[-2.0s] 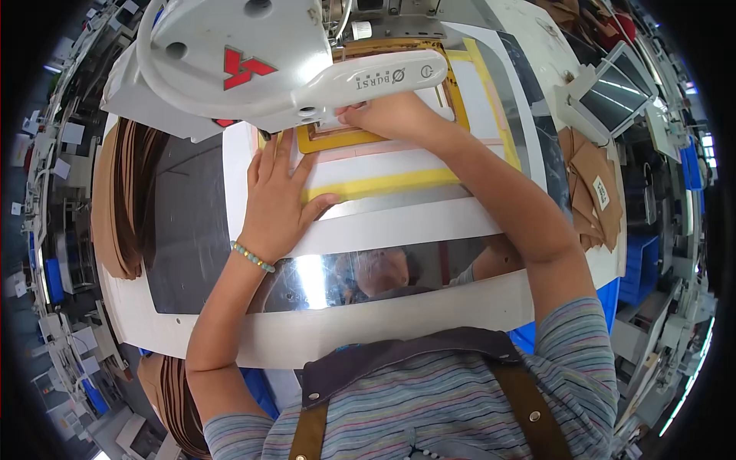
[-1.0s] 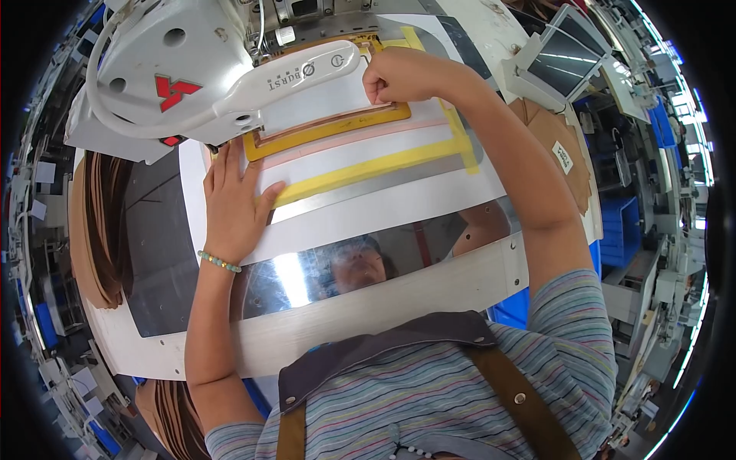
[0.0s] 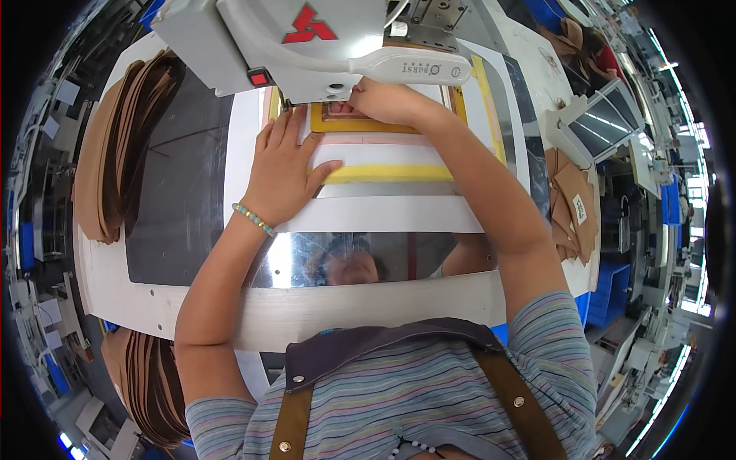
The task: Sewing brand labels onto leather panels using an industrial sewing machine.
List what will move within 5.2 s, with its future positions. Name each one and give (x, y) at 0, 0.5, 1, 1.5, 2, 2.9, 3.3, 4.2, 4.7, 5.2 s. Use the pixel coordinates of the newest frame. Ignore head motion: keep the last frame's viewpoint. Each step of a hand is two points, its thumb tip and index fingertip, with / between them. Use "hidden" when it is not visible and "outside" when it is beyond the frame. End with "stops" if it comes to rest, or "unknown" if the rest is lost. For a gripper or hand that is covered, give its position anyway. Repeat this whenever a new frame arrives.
large brown leather panel: hidden hidden (91, 152) (85, 155) (199, 155) (351, 103) (387, 99) (382, 98) (387, 93) (387, 93)
left hand: (333, 163)/(317, 126) (262, 125)/(242, 92) (107, 136)/(107, 136) (97, 126)/(97, 123) (204, 212)/(206, 188) (235, 153)/(251, 131) (263, 152)/(280, 125) (268, 155)/(269, 115) (274, 162)/(270, 135) (263, 163)/(270, 134)
right hand: (343, 93)/(339, 99) (462, 102)/(450, 98) (458, 103)/(450, 101) (459, 108)/(450, 105) (316, 183)/(300, 170) (450, 153)/(447, 146) (481, 156)/(483, 134) (479, 162)/(480, 137) (482, 164)/(479, 141) (476, 164)/(479, 141)

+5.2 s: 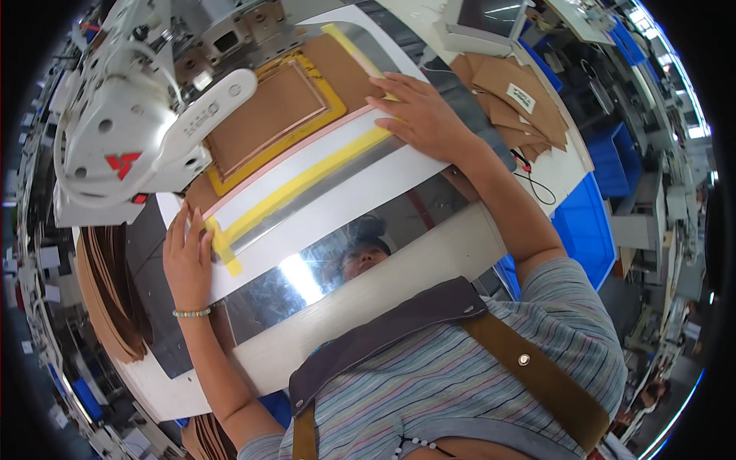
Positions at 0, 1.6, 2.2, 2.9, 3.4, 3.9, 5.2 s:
left hand: (207, 234)/(198, 210) (181, 224)/(175, 202) (184, 228)/(178, 204) (184, 228)/(179, 205) (183, 229)/(178, 205) (183, 229)/(178, 206) (407, 304)/(382, 193)
right hand: (382, 123)/(373, 99) (519, 205)/(523, 216) (525, 213)/(527, 217) (526, 206)/(530, 212) (530, 209)/(539, 218) (532, 208)/(536, 211) (473, 258)/(472, 237)

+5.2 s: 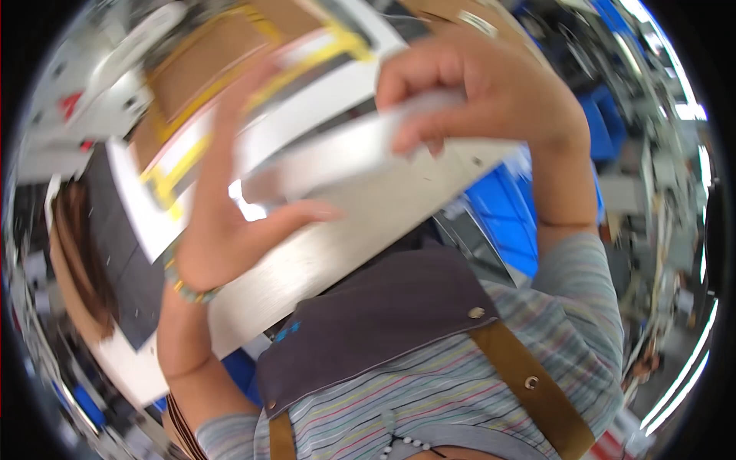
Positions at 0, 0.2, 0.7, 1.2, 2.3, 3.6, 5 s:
translucent white strip: (357, 147) (328, 184) (229, 105) (233, 104) (224, 112) stops
translucent white strip: hidden hidden hidden hidden hidden (265, 89) (252, 149)
left hand: (330, 204)/(289, 74) (305, 245)/(307, 174) (194, 150)/(192, 128) (191, 154)/(174, 133) (155, 166)/(149, 152) (248, 119)/(241, 108) (196, 202)/(195, 188)
right hand: (409, 137)/(409, 118) (354, 174)/(362, 155) (259, 82)/(253, 71) outside (510, 168)/(514, 165) (290, 56)/(287, 49) (311, 92)/(288, 89)

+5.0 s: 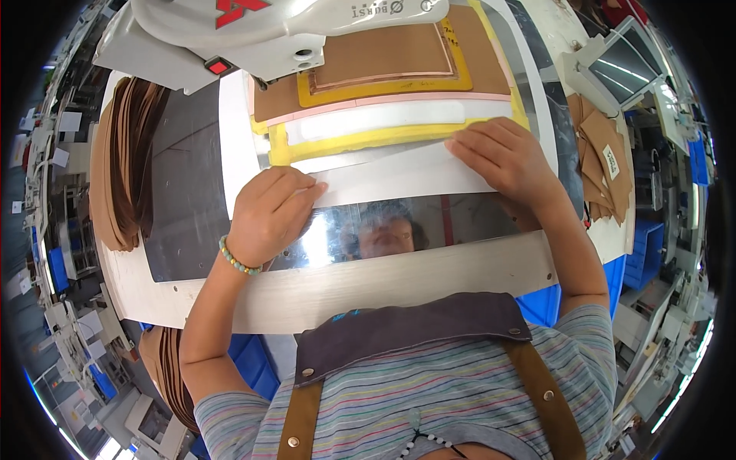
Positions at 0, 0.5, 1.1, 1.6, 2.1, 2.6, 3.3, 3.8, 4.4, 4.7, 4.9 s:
translucent white strip: (385, 170) (376, 121) (406, 122) stops
small brown leather panel with brand label: (611, 161) (611, 161) (611, 161) (611, 161) (611, 161) (611, 161) (607, 161) (502, 44) (380, 51) (389, 54) (365, 53)
left hand: (309, 195)/(320, 186) (291, 139)/(307, 124) (307, 172)/(315, 136) (310, 167)/(313, 130) (255, 119)/(260, 100) (269, 126)/(277, 107) (255, 134)/(258, 119) (254, 110)/(257, 92) (303, 84)/(315, 62) (284, 79)/(295, 59) (260, 72)/(267, 58)
right hand: (471, 158)/(456, 144) (467, 121)/(455, 108) (460, 164)/(467, 119) (469, 151)/(473, 115) (503, 63)/(506, 46) (488, 88)/(482, 69) (603, 153)/(609, 156) (505, 32)/(495, 26) (364, 44)/(357, 36) (356, 76)/(334, 71) (343, 83)/(314, 86)

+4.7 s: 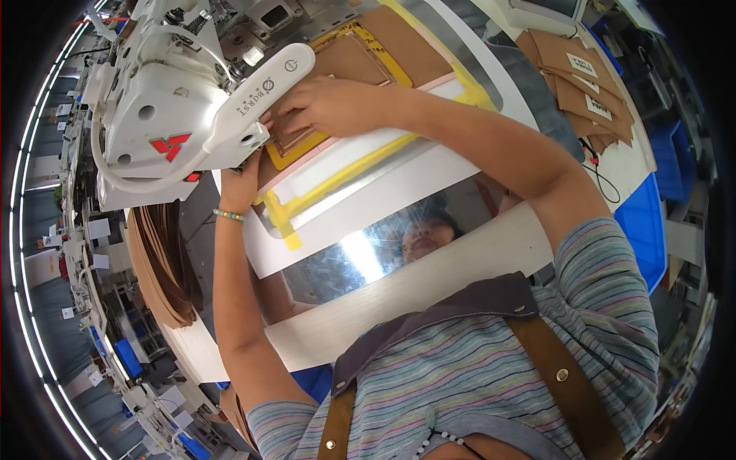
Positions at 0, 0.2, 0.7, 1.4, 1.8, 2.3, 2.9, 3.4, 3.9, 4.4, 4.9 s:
large brown leather panel: (343, 97) (343, 97) (343, 97) (343, 97) (343, 97) (334, 107) (345, 136) (350, 140) (349, 140) (335, 147) (311, 162)
small brown leather panel with brand label: (329, 90) (312, 97) (320, 95) (316, 92) (321, 88) (324, 104) (338, 132) (349, 144) (348, 145) (338, 151) (312, 166)
left hand: (256, 151)/(257, 131) (237, 152)/(238, 137) (258, 135)/(259, 114) (252, 147)/(247, 119) (254, 151)/(249, 122) (241, 157)/(235, 142) (241, 197)/(250, 182) (291, 194)/(293, 171) (310, 190)/(304, 156) (315, 181)/(309, 151) (322, 178)/(318, 148)
right hand: (307, 125)/(289, 130) (300, 136)/(279, 149) (302, 133)/(278, 145) (299, 129)/(279, 142) (298, 131)/(281, 143) (296, 124)/(278, 131) (311, 146)/(291, 155) (403, 105)/(380, 93) (400, 106)/(378, 91) (387, 113)/(371, 102) (360, 132)/(344, 117)

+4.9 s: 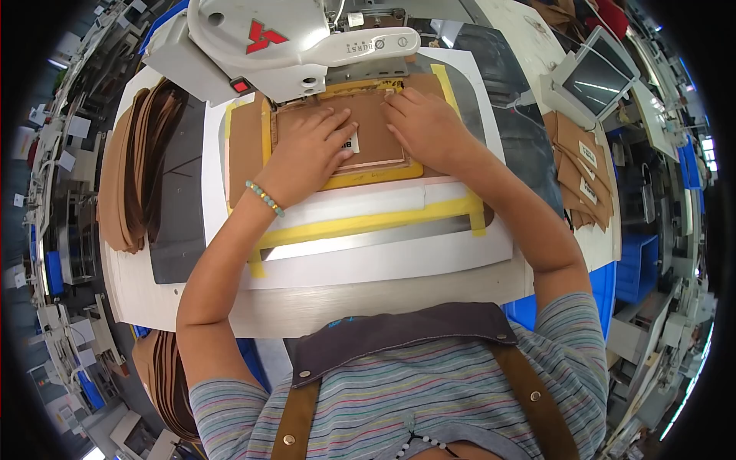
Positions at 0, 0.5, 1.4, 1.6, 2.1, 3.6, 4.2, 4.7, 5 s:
large brown leather panel: (339, 136) (311, 138) (274, 146) (272, 149) (271, 148) (268, 109) (266, 105) (291, 100) (350, 91)
small brown leather panel with brand label: (339, 139) (311, 142) (272, 152) (271, 154) (270, 152) (265, 106) (267, 105) (297, 98) (356, 87)
left hand: (344, 153)/(354, 126) (337, 154)/(345, 127) (274, 171)/(283, 144) (283, 178)/(296, 149) (302, 194)/(317, 161) (299, 125)/(305, 108) (192, 144)/(180, 131) (224, 133)/(209, 116) (271, 112)/(257, 117)
right hand: (394, 131)/(387, 112) (358, 133)/(361, 124) (371, 140)/(362, 124) (346, 165)/(329, 152) (347, 185)/(328, 174) (368, 127)/(359, 120) (368, 130)/(355, 119) (350, 144)/(346, 134) (353, 141)/(350, 138)

